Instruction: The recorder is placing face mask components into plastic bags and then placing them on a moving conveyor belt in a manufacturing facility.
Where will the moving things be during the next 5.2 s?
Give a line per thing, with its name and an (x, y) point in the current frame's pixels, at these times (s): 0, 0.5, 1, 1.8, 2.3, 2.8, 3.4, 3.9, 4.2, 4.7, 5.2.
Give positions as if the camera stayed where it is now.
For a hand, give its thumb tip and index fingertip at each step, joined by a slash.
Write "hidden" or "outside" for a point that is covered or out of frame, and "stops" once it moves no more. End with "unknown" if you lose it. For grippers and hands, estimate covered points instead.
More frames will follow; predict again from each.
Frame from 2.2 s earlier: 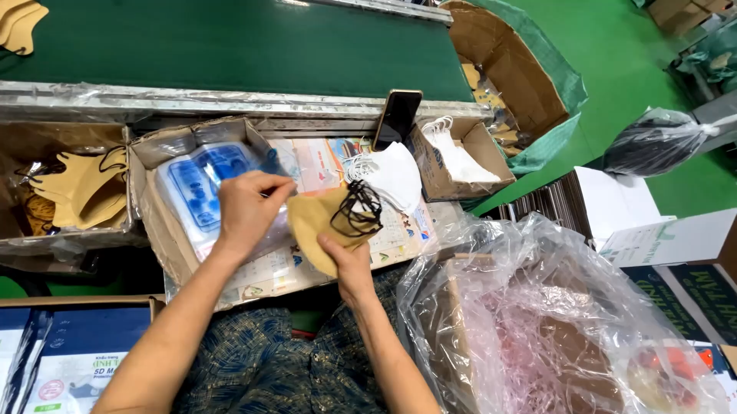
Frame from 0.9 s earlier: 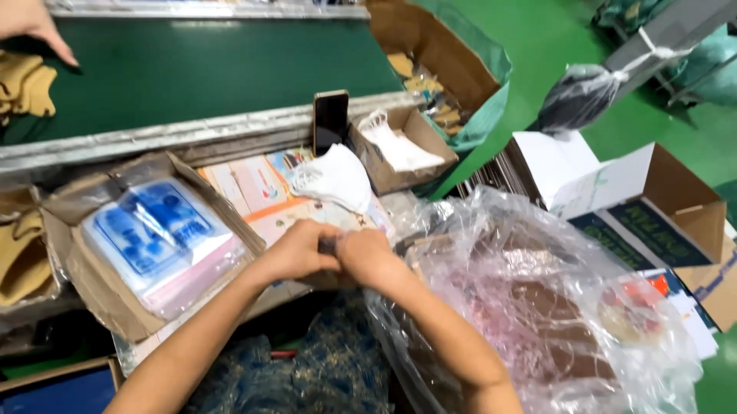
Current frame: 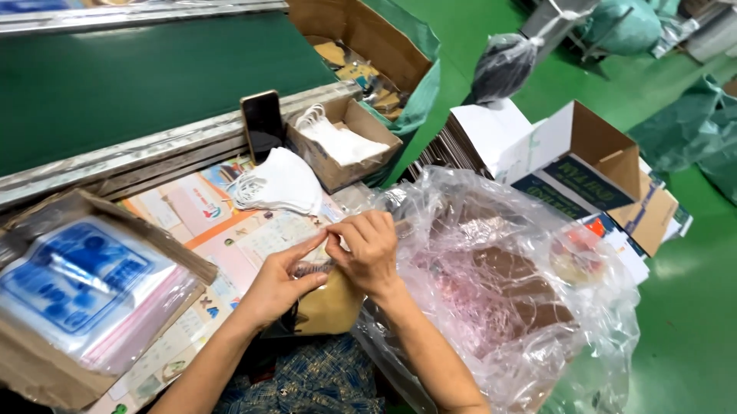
stack of tan masks with black ear loops: (326, 301) (324, 284) (324, 284) (300, 305) (308, 84) hidden hidden hidden hidden hidden hidden
clear plastic bag: (321, 293) (317, 281) (320, 277) (296, 301) (309, 79) hidden hidden hidden hidden hidden hidden
stack of tan masks with black ear loops: hidden hidden hidden hidden outside outside outside outside outside (163, 216) (295, 211)
left hand: (324, 277)/(325, 231) (315, 264)/(308, 224) (314, 264)/(316, 225) (239, 249)/(253, 261) (108, 172)/(94, 151) outside outside outside outside (148, 237)/(164, 205) (216, 283)/(208, 254)
right hand: (333, 233)/(334, 228) (494, 252)/(498, 251) (364, 257)/(350, 231) (365, 247)/(347, 258) (348, 117)/(359, 95) (251, 205)/(245, 207) (221, 239)/(227, 241) (229, 239)/(224, 240) (246, 229)/(236, 239) (205, 214)/(199, 147) (308, 221)/(312, 198)

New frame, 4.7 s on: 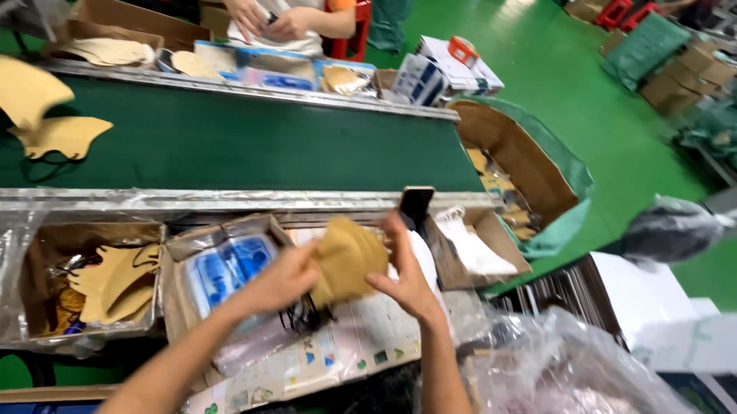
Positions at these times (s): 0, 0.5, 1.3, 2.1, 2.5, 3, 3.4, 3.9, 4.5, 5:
stack of tan masks with black ear loops: (343, 265) (437, 302) (372, 357) (384, 329) (389, 345) (384, 334) (400, 339) (432, 367) (415, 397) (419, 397)
clear plastic bag: hidden hidden hidden (250, 310) (255, 312) (335, 343) (397, 343) (422, 355) (406, 387) (419, 378)
left hand: (314, 270)/(332, 249) (341, 332)/(340, 300) (373, 365)/(366, 323) (273, 306)/(273, 304) (275, 300)/(275, 296) (342, 307)/(340, 301) (381, 326)/(390, 293) (405, 375)/(420, 298) (405, 383)/(416, 357) (414, 364)/(425, 330)
right hand: (369, 274)/(385, 219) (435, 311)/(446, 292) (363, 355)/(359, 334) (374, 339)/(378, 326) (380, 356)/(381, 342) (373, 344)/(377, 320) (412, 341)/(421, 336) (440, 384)/(444, 366) (435, 395)/(441, 375) (465, 359)/(471, 340)

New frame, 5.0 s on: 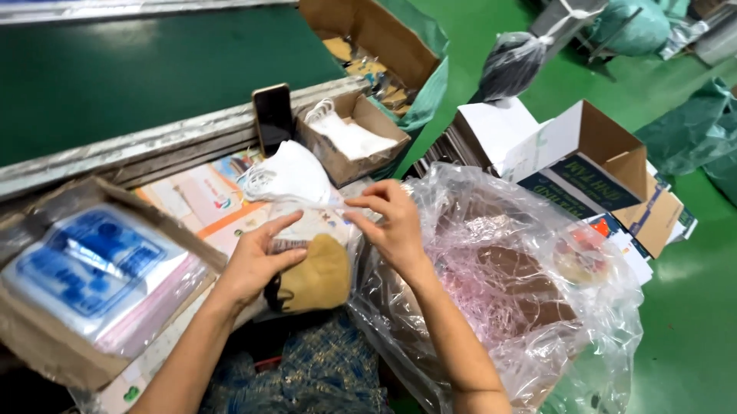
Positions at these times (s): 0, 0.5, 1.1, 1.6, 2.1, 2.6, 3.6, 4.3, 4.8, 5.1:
stack of tan masks with black ear loops: (311, 277) (324, 291) (324, 281) (329, 292) (317, 302) (326, 71) hidden hidden hidden hidden
clear plastic bag: (307, 262) (318, 279) (319, 275) (323, 287) (312, 298) (326, 72) hidden hidden hidden hidden
left hand: (303, 254)/(306, 223) (325, 277)/(330, 229) (317, 261)/(316, 220) (287, 262)/(305, 237) (258, 252)/(270, 259) (157, 175)/(139, 143) (64, 165)/(51, 147) (5, 159)/outside outside outside
right hand: (341, 228)/(340, 210) (345, 222)/(347, 217) (483, 261)/(477, 241) (376, 252)/(360, 237) (384, 247)/(374, 255) (369, 108)/(377, 92) (238, 238)/(234, 237) (244, 242)/(239, 241) (243, 240)/(238, 240) (241, 227)/(236, 225)

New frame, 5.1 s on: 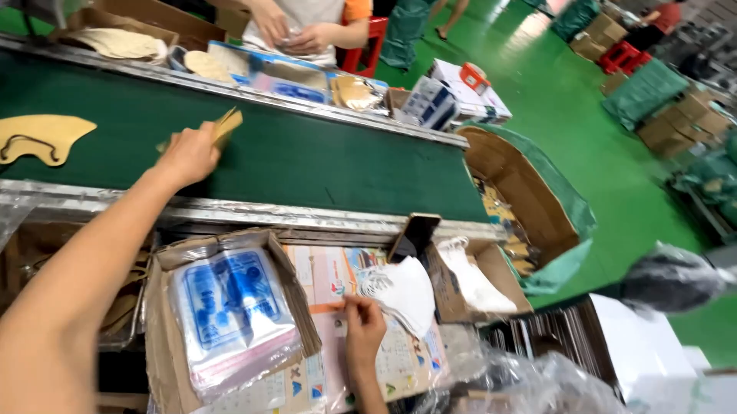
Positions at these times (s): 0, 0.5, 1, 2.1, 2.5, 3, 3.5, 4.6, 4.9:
stack of tan masks with black ear loops: (213, 132) (369, 328) (409, 402) (362, 404) (351, 407) outside (387, 372) (436, 413) outside
clear plastic bag: hidden hidden hidden hidden hidden hidden (233, 321) (410, 378) (414, 389)
left hand: (213, 148)/(210, 129) (341, 298)/(354, 289) (322, 270)/(328, 274) (334, 395)/(344, 370) (361, 410)/(341, 345) outside/(370, 381) (259, 315)/(260, 321) outside/(404, 359) (401, 413)/(410, 385)
right hand: (351, 302)/(348, 299) (377, 322)/(378, 275) (421, 376)/(419, 347) (370, 390)/(410, 337) (347, 399)/(352, 366) (342, 408)/(358, 354) (371, 382)/(373, 377) (431, 410)/(436, 388) outside/(428, 394)

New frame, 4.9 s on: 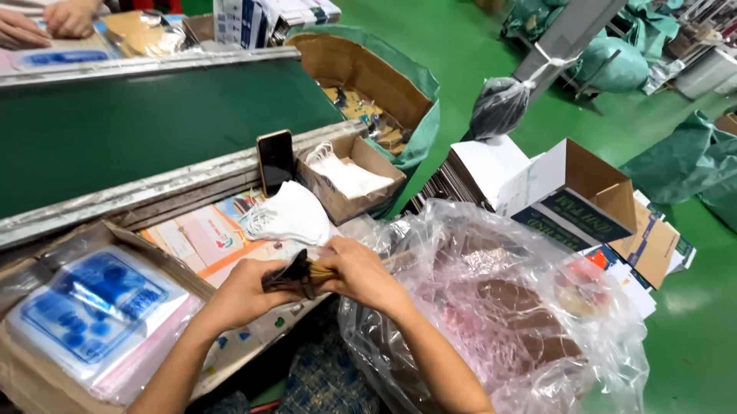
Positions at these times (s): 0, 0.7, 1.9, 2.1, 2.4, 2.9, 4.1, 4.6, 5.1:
stack of tan masks with black ear loops: (299, 276) (304, 300) (342, 308) (345, 314) (347, 324) (317, 293) hidden hidden hidden
clear plastic bag: (302, 274) (303, 284) (338, 302) (340, 309) (342, 321) (314, 288) hidden hidden hidden
left hand: (300, 297)/(302, 275) (307, 286)/(308, 252) (331, 291)/(336, 255) (324, 291)/(333, 257) (304, 279)/(326, 264) (285, 269)/(278, 256) (315, 362)/(321, 335) (352, 360)/(352, 326) (296, 355)/(302, 337)
right hand: (313, 289)/(312, 269) (318, 265)/(316, 249) (390, 287)/(384, 247) (383, 283)/(368, 267) (400, 288)/(382, 273) (347, 262)/(371, 252) (394, 266)/(393, 259) (406, 269)/(405, 264) (525, 290)/(520, 282)

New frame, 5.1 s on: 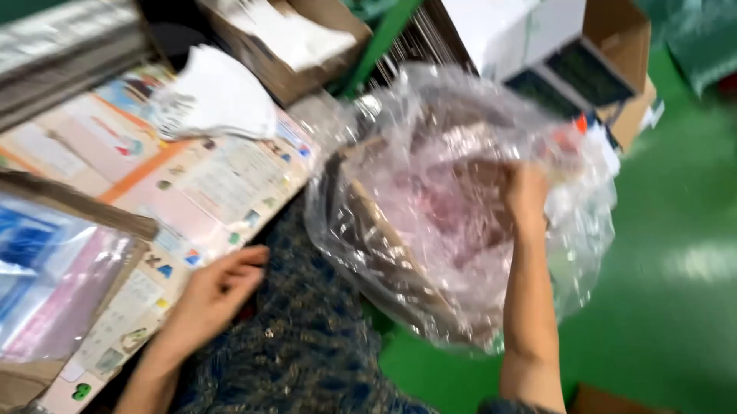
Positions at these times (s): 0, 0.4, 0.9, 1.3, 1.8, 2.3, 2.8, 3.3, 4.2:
stack of tan masks with black ear loops: hidden outside outside outside (291, 221) (114, 248) (193, 262) (175, 244) (170, 236)
left hand: (256, 277)/(260, 255) (130, 155)/(123, 125) outside outside (91, 261)/(108, 223) (186, 240)/(158, 218) (222, 250)/(170, 215) (91, 268)/(80, 243) (137, 242)/(89, 202)
right hand: (504, 175)/(499, 167) (423, 163)/(415, 169) (277, 193)/(272, 200) (152, 166)/(134, 71) (230, 164)/(227, 131) (206, 212)/(239, 132) (226, 245)/(206, 209) (212, 261)/(215, 238) (206, 223)/(201, 206)

